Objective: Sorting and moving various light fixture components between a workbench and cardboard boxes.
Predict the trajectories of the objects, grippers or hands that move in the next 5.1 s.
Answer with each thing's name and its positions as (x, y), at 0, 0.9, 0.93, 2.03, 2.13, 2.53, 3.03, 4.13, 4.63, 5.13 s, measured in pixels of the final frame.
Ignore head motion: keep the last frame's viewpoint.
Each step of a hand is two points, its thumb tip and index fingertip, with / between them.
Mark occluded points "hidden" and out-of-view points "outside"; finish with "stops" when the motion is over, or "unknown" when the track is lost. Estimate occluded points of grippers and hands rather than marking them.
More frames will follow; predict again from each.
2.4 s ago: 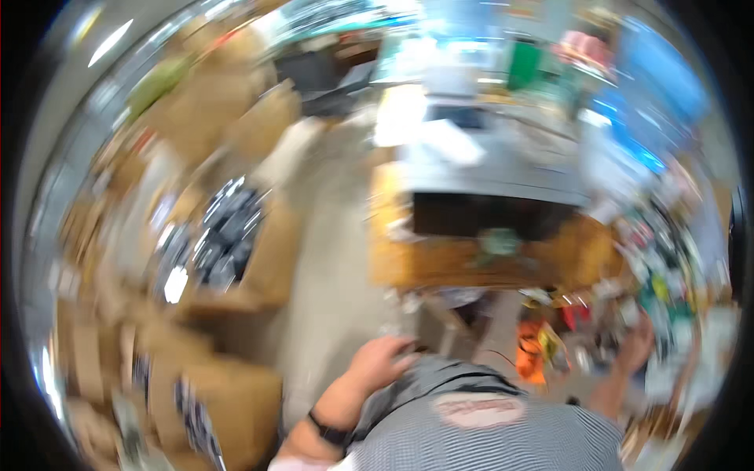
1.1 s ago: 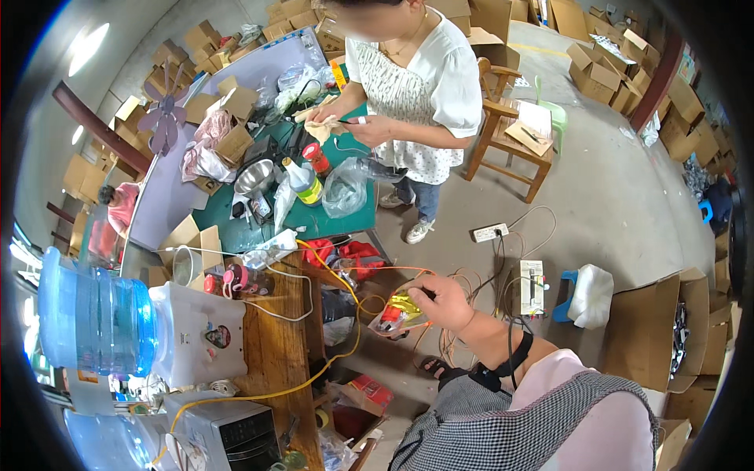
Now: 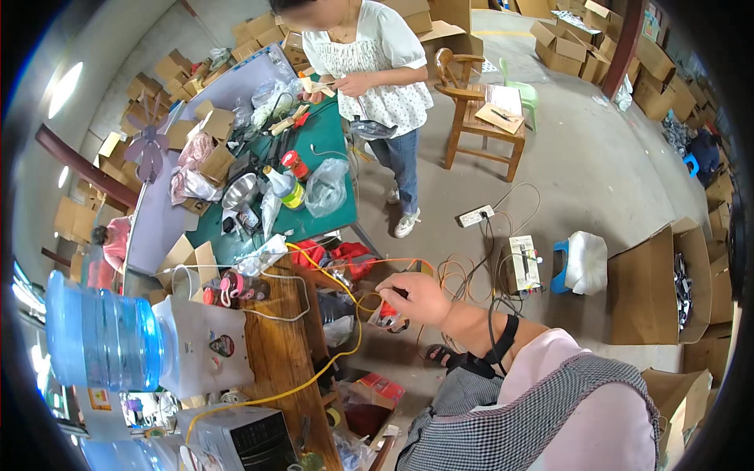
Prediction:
right hand: (385, 294)/(381, 290) (360, 455)/(356, 452) (360, 444)/(356, 441) outside outside outside outside outside outside outside

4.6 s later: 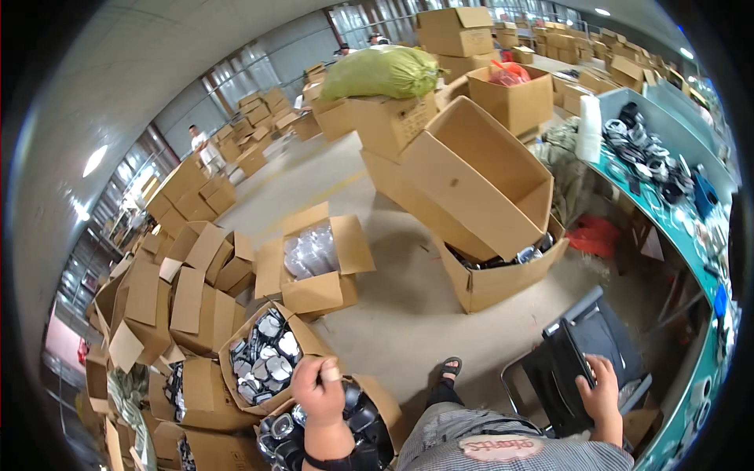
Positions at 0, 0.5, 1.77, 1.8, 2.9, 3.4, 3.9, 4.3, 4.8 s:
large empty cardboard box: (477, 179) (477, 179) (481, 178) (482, 178) (512, 163) (531, 144) stops
black office chair: (575, 365) (574, 335) (583, 148) stops
left hand: (331, 362)/(330, 364) (385, 194)/(385, 195) (504, 214)/(500, 210) (505, 214)/(500, 210) (497, 225)/(490, 223) (492, 227)/(494, 226) (505, 221)/(501, 221) (547, 160)/(545, 158) (610, 154)/(608, 151)
right hand: (581, 384)/(590, 361) (545, 330)/(559, 311) (662, 312)/(667, 312) (661, 312)/(666, 313) (647, 211)/(641, 204) (616, 177)/(615, 182) (634, 151)/(631, 152) (662, 167)/(660, 169) (655, 181)/(654, 183)

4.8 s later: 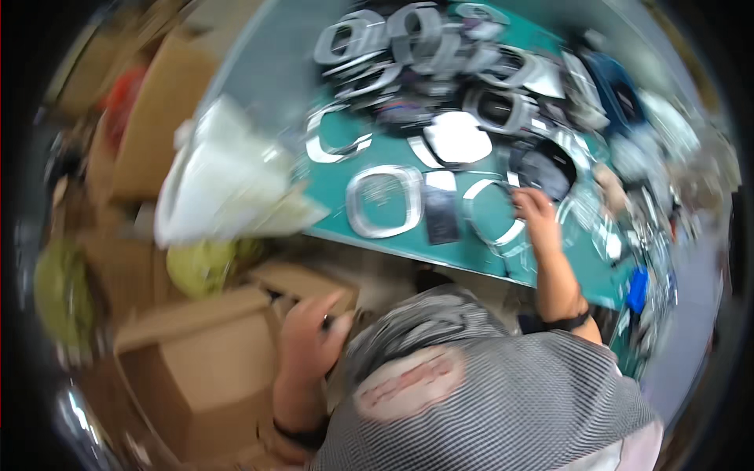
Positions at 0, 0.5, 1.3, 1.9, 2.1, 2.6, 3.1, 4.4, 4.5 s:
large empty cardboard box: (200, 379) (200, 379) (197, 381) (193, 433) (193, 457) (170, 449) (170, 413) (94, 438) hidden
left hand: (345, 319)/(338, 296) (326, 326)/(314, 317) (293, 374)/(292, 369) outside outside outside (227, 453)/(227, 445) outside unknown
right hand: (519, 197)/(515, 192) (494, 159)/(487, 158) (344, 209)/(344, 206) (327, 241)/(324, 236) (318, 243)/(316, 239) (310, 245)/(308, 240) (324, 248)/(320, 242) (267, 422)/(211, 393) (258, 435)/(194, 401)

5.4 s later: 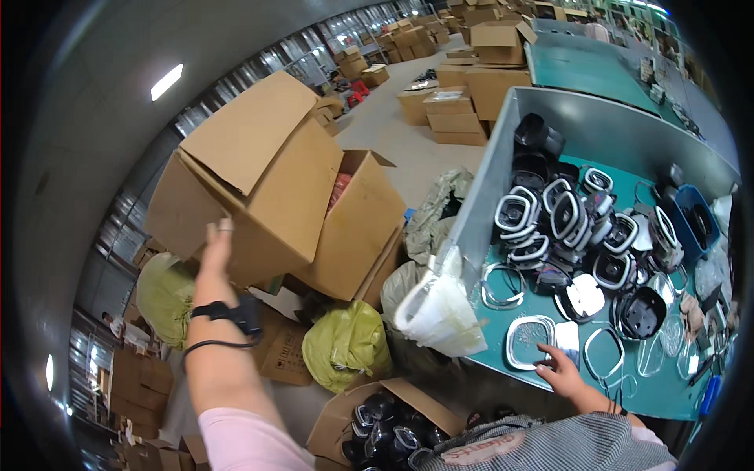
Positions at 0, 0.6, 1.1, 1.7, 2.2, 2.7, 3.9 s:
large empty cardboard box: (247, 183) (250, 194) (271, 180) (271, 180) hidden hidden hidden
left hand: (224, 218)/(211, 223) (289, 266)/(277, 257) (399, 378)/(401, 374) (517, 455)/(510, 456) outside outside (516, 452)/(513, 452)
right hand: (538, 372)/(541, 347) (537, 374)/(541, 352) (569, 390)/(569, 373) (645, 381)/(635, 370) (630, 391)/(620, 381) (612, 393)/(605, 384) (672, 366)/(666, 354)

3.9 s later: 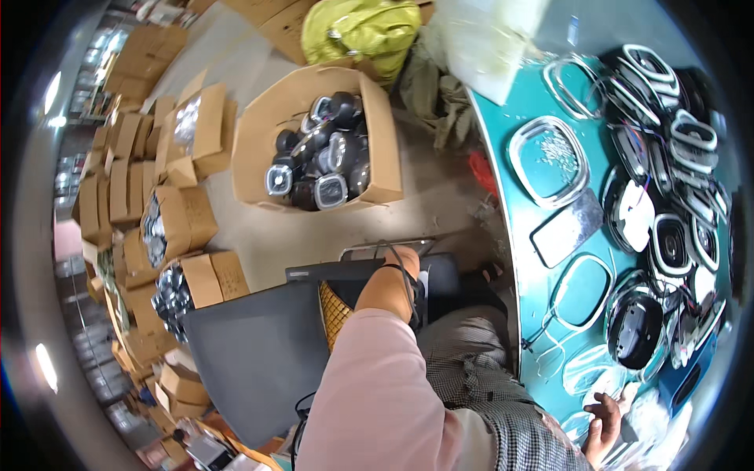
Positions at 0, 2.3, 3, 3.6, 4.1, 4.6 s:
black office chair: (306, 336) (412, 287) (412, 287) (412, 287) (412, 287) hidden
black and white light module: (630, 212) (630, 212) (630, 212) (642, 214) (727, 209) (551, 396)
left hand: (409, 269)/(406, 265) (640, 343)/(649, 335) (603, 330)/(625, 324) (648, 202)/(647, 194) (702, 166)/(716, 188) (563, 370)/(576, 371)
right hand: (598, 420)/(606, 396) outside (567, 381)/(580, 378) (541, 410)/(551, 408) (544, 412)/(555, 410) (498, 426)/(541, 392)

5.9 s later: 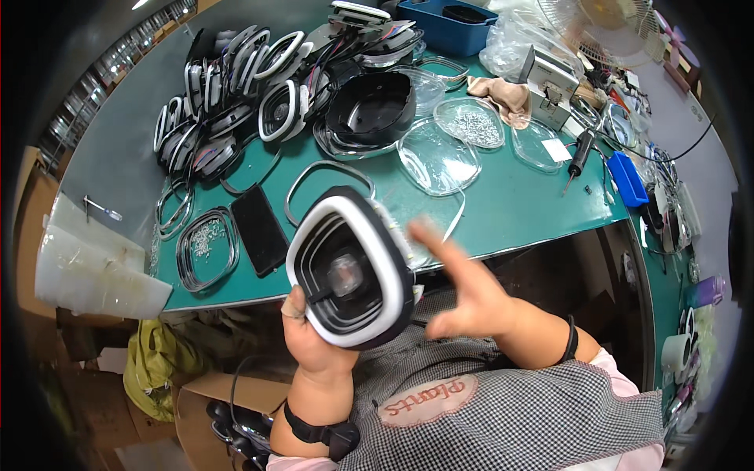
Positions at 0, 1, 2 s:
black and white light module: (350, 268) (224, 313) (254, 294)
white cable with black connector: (452, 221) (390, 269) hidden
left hand: (290, 286)/(323, 252) (227, 322)/(246, 286) (230, 318)/(248, 279)
right hand: (421, 333)/(422, 232) (400, 286)/(378, 263) (666, 144)/(658, 129)

